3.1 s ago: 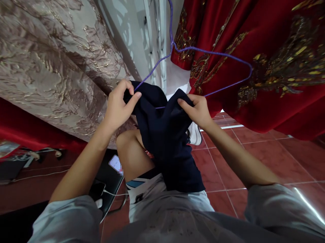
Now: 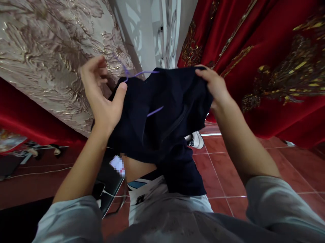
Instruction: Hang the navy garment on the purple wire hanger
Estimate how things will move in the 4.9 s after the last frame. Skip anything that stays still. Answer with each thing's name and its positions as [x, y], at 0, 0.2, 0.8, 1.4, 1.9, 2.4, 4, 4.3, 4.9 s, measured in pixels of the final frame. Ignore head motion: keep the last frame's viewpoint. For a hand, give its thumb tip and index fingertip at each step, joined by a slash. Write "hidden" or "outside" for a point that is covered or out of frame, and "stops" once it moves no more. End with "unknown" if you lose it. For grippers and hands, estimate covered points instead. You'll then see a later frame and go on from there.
navy garment: [160, 122] [168, 112] [171, 113] [170, 115] [172, 116] [173, 116] [171, 123] [165, 117] [175, 121]
purple wire hanger: [135, 81] [152, 56] [163, 69] stops
left hand: [126, 87]/[108, 66] [147, 106]/[150, 90] [173, 123]/[162, 108] [164, 126]/[159, 131] [158, 129]/[158, 133] [162, 134]/[165, 132] [174, 93]/[171, 96] [108, 76]/[117, 83] [154, 128]/[153, 129]
right hand: [195, 70]/[193, 70] [216, 66]/[217, 63] [220, 97]/[222, 93] [184, 126]/[186, 130] [168, 136]/[166, 139] [175, 133]/[171, 141] [172, 101]/[170, 112] [169, 113]/[168, 121] [188, 131]/[184, 136]

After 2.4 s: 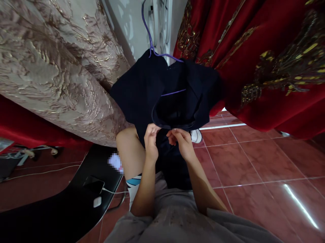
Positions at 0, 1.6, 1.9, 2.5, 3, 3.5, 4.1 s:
navy garment: [169, 111] [165, 119] [160, 113] [171, 117] [174, 133] [178, 151] [179, 150]
left hand: [158, 131]/[161, 129] [167, 85]/[164, 90] [94, 70]/[106, 77] [149, 125]/[149, 126] [166, 136]/[164, 142] [174, 126]/[178, 127] [172, 132]/[172, 131]
right hand: [171, 130]/[167, 138] [166, 95]/[165, 107] [164, 109]/[164, 117] [184, 127]/[181, 132] [176, 130]/[177, 128] [172, 140]/[170, 134] [174, 147]/[167, 137]

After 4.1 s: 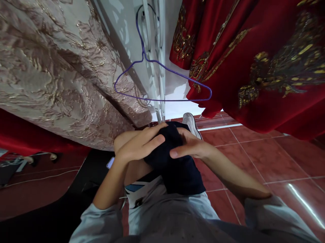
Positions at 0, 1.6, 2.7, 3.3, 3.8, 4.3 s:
navy garment: [175, 157] [167, 133] [166, 116] [163, 133] [148, 159] [164, 114]
purple wire hanger: [148, 68] [154, 66] [144, 56] [114, 85] [139, 112] [177, 39]
left hand: [167, 138]/[169, 137] [118, 101]/[121, 98] [116, 70]/[115, 87] [119, 80]/[115, 91] [168, 102]/[158, 108] [126, 108]/[127, 103]
right hand: [170, 155]/[163, 144] [179, 104]/[187, 109] unknown

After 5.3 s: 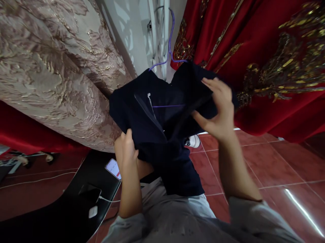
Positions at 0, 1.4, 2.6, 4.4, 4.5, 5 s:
navy garment: [168, 125] [167, 117] [169, 114] [174, 128] [177, 131] [177, 158]
right hand: [191, 111]/[196, 91] [168, 134]/[170, 142] [173, 92]/[172, 107] [171, 131]/[172, 135] [170, 134]/[170, 126] [174, 146]/[173, 140]

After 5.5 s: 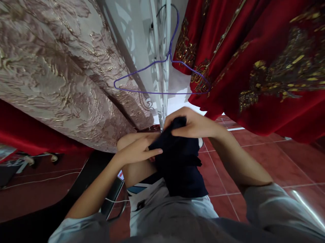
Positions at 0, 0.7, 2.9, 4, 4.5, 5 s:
navy garment: [180, 155] [169, 145] [179, 119] [164, 146] [170, 115] [172, 119]
purple wire hanger: [168, 66] [168, 66] [169, 63] [127, 119] [141, 70] [160, 66]
left hand: [160, 151]/[163, 147] [142, 143]/[147, 138] [141, 74]/[137, 81] [127, 123]/[127, 119] [147, 119]/[153, 102] [159, 125]/[156, 105]
right hand: [171, 135]/[166, 136] [175, 100]/[174, 102] [253, 61]/[232, 77] [179, 118]/[182, 125] [205, 52]/[201, 62] [240, 74]/[230, 89]

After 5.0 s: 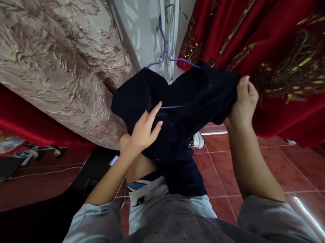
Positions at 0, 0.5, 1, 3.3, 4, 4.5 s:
navy garment: [175, 118] [173, 114] [172, 114] [178, 122] [180, 148] [169, 139]
left hand: [162, 123]/[161, 103] [163, 129]/[157, 128] [162, 133]/[153, 132] [147, 124]/[153, 126] [168, 145]/[162, 145] [136, 130]/[129, 130]
right hand: [245, 75]/[235, 90] [171, 130]/[171, 138] [172, 130]/[172, 140] [173, 131]/[175, 135] [183, 126]/[187, 129] [174, 107]/[170, 103]

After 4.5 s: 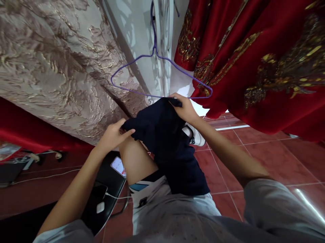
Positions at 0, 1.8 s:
navy garment: [169, 138] [179, 114]
left hand: [135, 131]/[127, 131] [131, 75]/[123, 82]

